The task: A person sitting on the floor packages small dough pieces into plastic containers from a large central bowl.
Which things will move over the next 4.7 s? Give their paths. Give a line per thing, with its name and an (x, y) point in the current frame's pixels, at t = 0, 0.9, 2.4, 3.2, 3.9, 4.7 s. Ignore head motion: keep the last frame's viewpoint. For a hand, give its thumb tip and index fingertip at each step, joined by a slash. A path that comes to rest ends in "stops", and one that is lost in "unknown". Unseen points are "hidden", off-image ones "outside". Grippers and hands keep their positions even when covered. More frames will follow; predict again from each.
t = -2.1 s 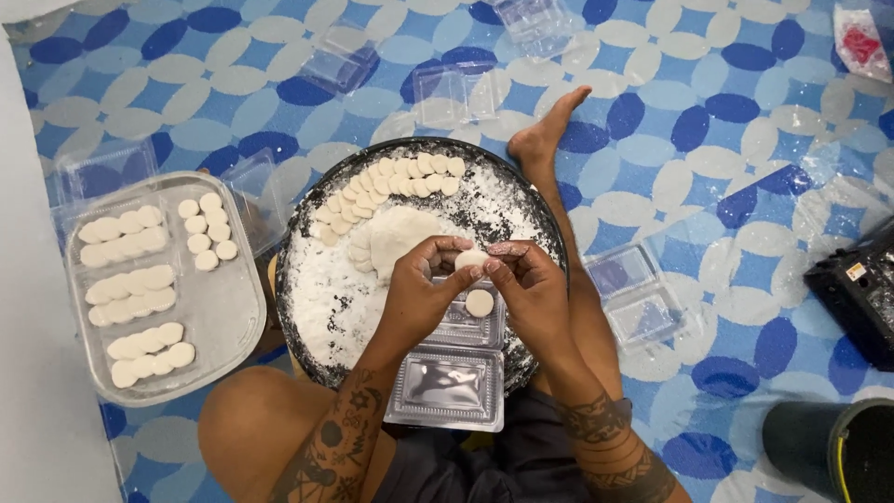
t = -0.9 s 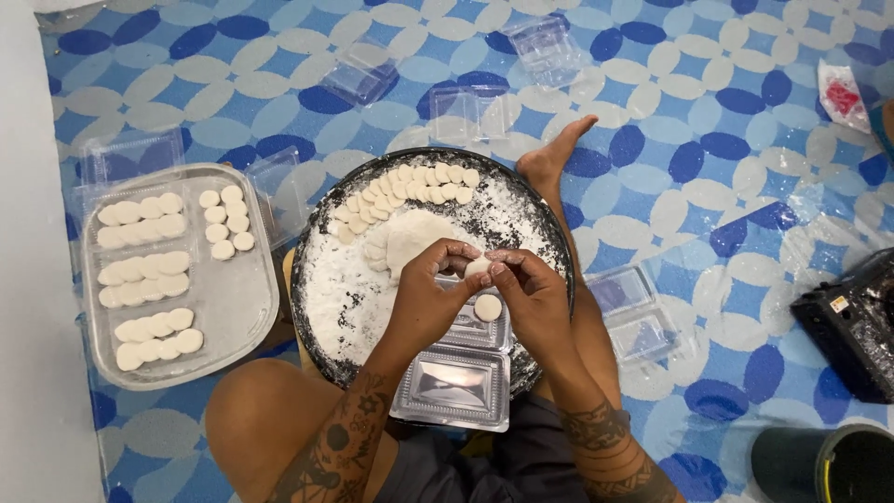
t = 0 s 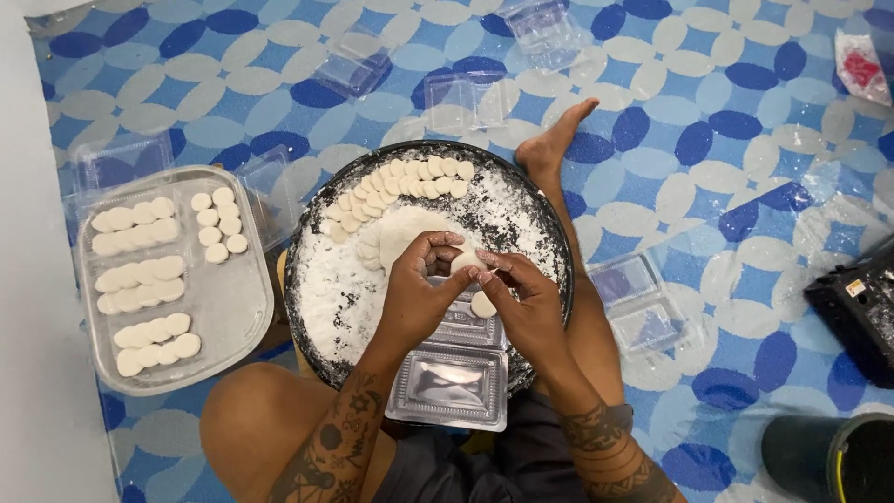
left hand: (476, 269)/(461, 243) (472, 272)/(462, 238) (478, 268)/(471, 246) (484, 268)/(473, 240) (474, 265)/(464, 239) (482, 293)/(472, 250)
right hand: (479, 276)/(479, 252) (486, 269)/(483, 255) (501, 266)/(503, 249) (497, 264)/(491, 252) (485, 269)/(490, 237) (488, 268)/(487, 246)

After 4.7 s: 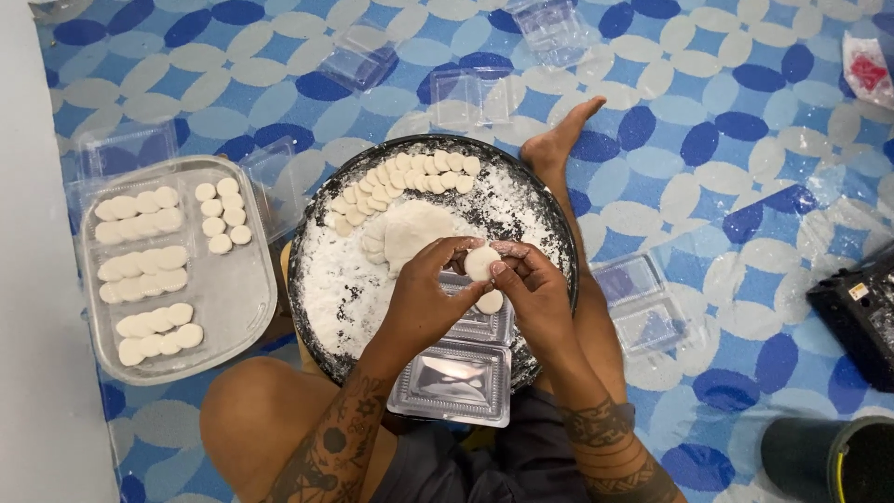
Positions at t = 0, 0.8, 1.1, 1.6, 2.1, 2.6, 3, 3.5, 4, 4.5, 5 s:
left hand: (488, 288)/(479, 245) (496, 269)/(496, 242) (490, 264)/(487, 238) (479, 259)/(483, 241) (467, 268)/(463, 242) (466, 257)/(465, 236) (476, 260)/(462, 226) (496, 279)/(495, 235) (491, 276)/(493, 237) (458, 258)/(463, 233) (446, 260)/(451, 236)
right hand: (494, 264)/(493, 242) (510, 255)/(516, 240) (500, 255)/(498, 249) (488, 263)/(493, 241) (482, 265)/(486, 238) (486, 268)/(495, 251) (493, 261)/(497, 237) (499, 262)/(520, 229) (496, 261)/(508, 227) (484, 268)/(496, 231) (488, 264)/(485, 245)

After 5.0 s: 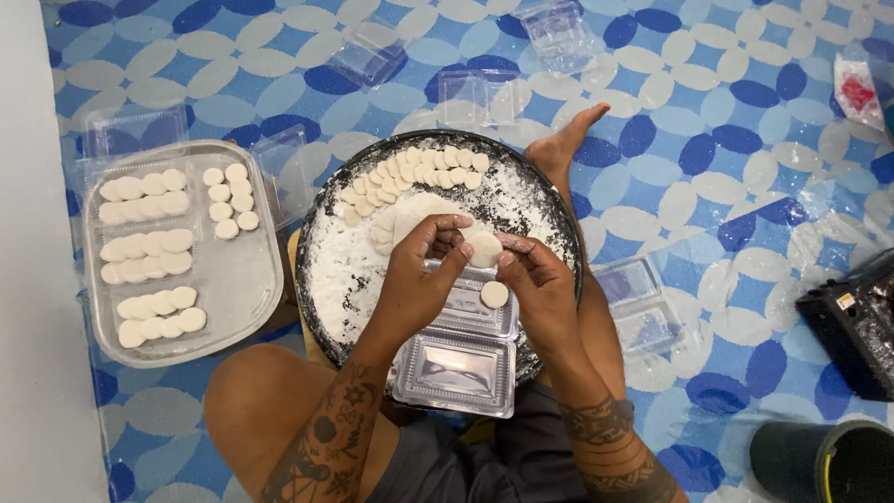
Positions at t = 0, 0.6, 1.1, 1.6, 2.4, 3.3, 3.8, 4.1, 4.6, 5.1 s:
white dough disc: (482, 249) (496, 248) (503, 245) (505, 248) (493, 255) (505, 250) (508, 248) (503, 248) (488, 254) (485, 258)
left hand: (464, 247)/(469, 225) (487, 254)/(491, 232) (506, 262)/(500, 228) (504, 260)/(491, 238) (486, 255)/(483, 248) (499, 248)/(492, 249) (500, 250)/(495, 250) (495, 251)/(489, 251) (486, 261)/(479, 256) (479, 256)/(473, 223)
right hand: (503, 255)/(500, 236) (511, 255)/(515, 235) (517, 251)/(519, 232) (512, 251)/(511, 232) (495, 262)/(500, 247) (511, 259)/(518, 236) (522, 250)/(529, 232) (517, 253)/(525, 233) (503, 261)/(512, 241) (489, 266)/(497, 243)

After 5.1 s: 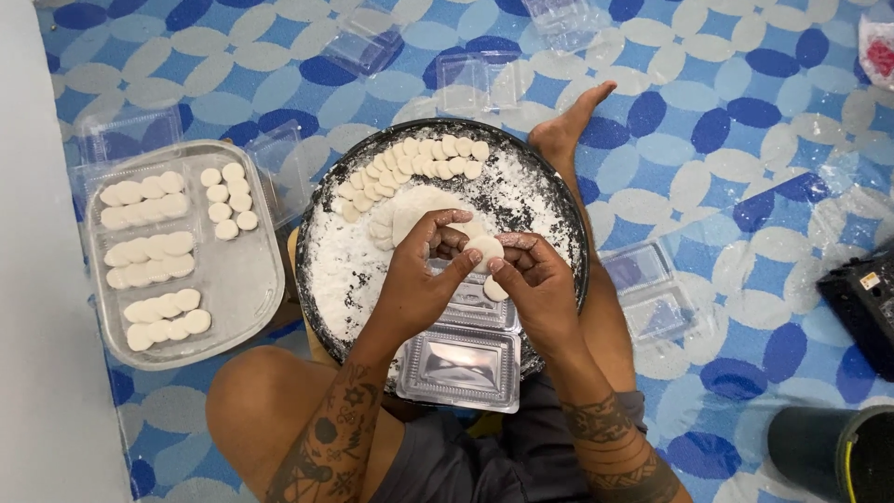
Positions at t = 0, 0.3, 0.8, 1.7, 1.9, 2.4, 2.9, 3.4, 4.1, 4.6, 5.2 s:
white dough disc: (483, 253) (487, 252) (497, 250) (481, 249) (470, 252) (476, 268) (481, 284) (480, 287) stops
left hand: (476, 252)/(469, 218) (480, 255)/(474, 213) (494, 258)/(493, 221) (482, 256)/(475, 218) (468, 259)/(463, 221) (471, 267)/(470, 259) (475, 284)/(472, 281) (472, 288)/(467, 286) (456, 224)/(446, 221) (448, 216)/(441, 213) (452, 214)/(445, 212)
right hand: (488, 261)/(496, 236) (493, 259)/(498, 235) (500, 260)/(505, 240) (501, 249)/(500, 232) (488, 255)/(488, 235) (484, 269)/(490, 258) (490, 289)/(494, 279) (491, 295)/(491, 287) (479, 185)/(473, 174) (467, 177)/(468, 170) (466, 170)/(462, 178)

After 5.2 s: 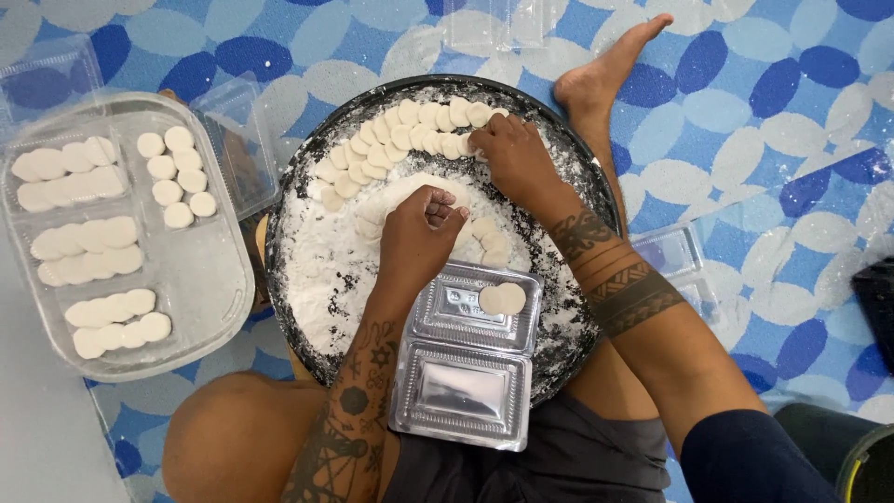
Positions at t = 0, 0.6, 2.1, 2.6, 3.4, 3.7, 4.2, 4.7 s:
white dough disc: (475, 147) (474, 147) (501, 230) (514, 291) (529, 342) (528, 339) (510, 333) (508, 298)
left hand: (464, 215)/(454, 207) (463, 213)/(453, 204) (501, 236)/(496, 204) (499, 271)/(497, 263) (521, 321)/(511, 313) (504, 299)/(511, 311) (491, 296)/(488, 325) (494, 270)/(488, 242)
right hand: (481, 142)/(476, 150) (471, 148)/(470, 131) (503, 224)/(498, 226) (493, 286)/(494, 261) (519, 323)/(521, 272) (516, 322)/(521, 280) (515, 298)/(504, 274) (521, 274)/(515, 272)

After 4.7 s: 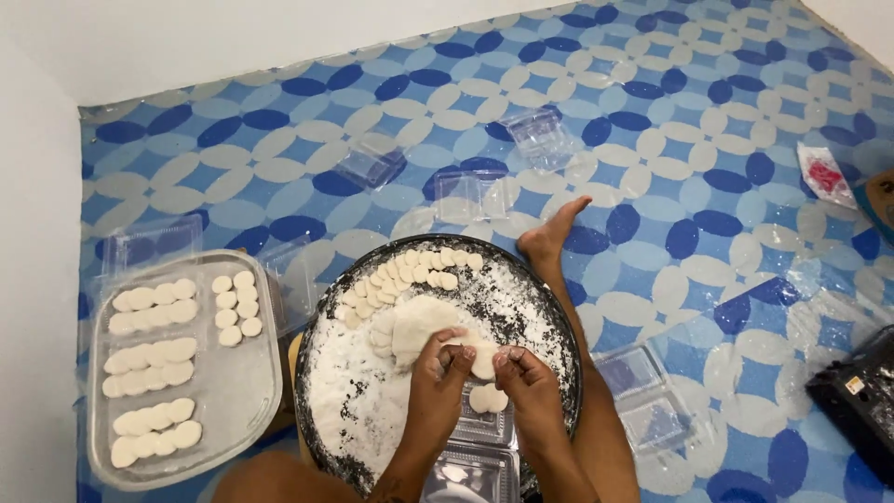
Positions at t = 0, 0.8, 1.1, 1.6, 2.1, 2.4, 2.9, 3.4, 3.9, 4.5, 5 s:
white dough disc: (483, 362) (485, 370) (484, 370) (476, 379) (489, 385) (488, 378) (501, 375) (502, 390) (491, 389) (490, 379) (499, 384)
left hand: (473, 347)/(469, 332) (476, 366)/(474, 355) (488, 373)/(481, 364) (467, 370)/(472, 371) (484, 381)/(483, 380) (476, 371)/(478, 366) (503, 388)/(498, 360) (504, 399)/(496, 376) (491, 394)/(489, 391) (490, 399)/(478, 367) (500, 395)/(484, 359)
right hand: (496, 357)/(492, 358) (491, 362)/(484, 367) (491, 366)/(484, 371) (486, 368)/(478, 369) (499, 378)/(493, 375) (500, 364)/(499, 363) (512, 367)/(510, 368) (525, 371)/(512, 375) (499, 393)/(496, 370) (495, 392)/(499, 369) (515, 377)/(501, 375)

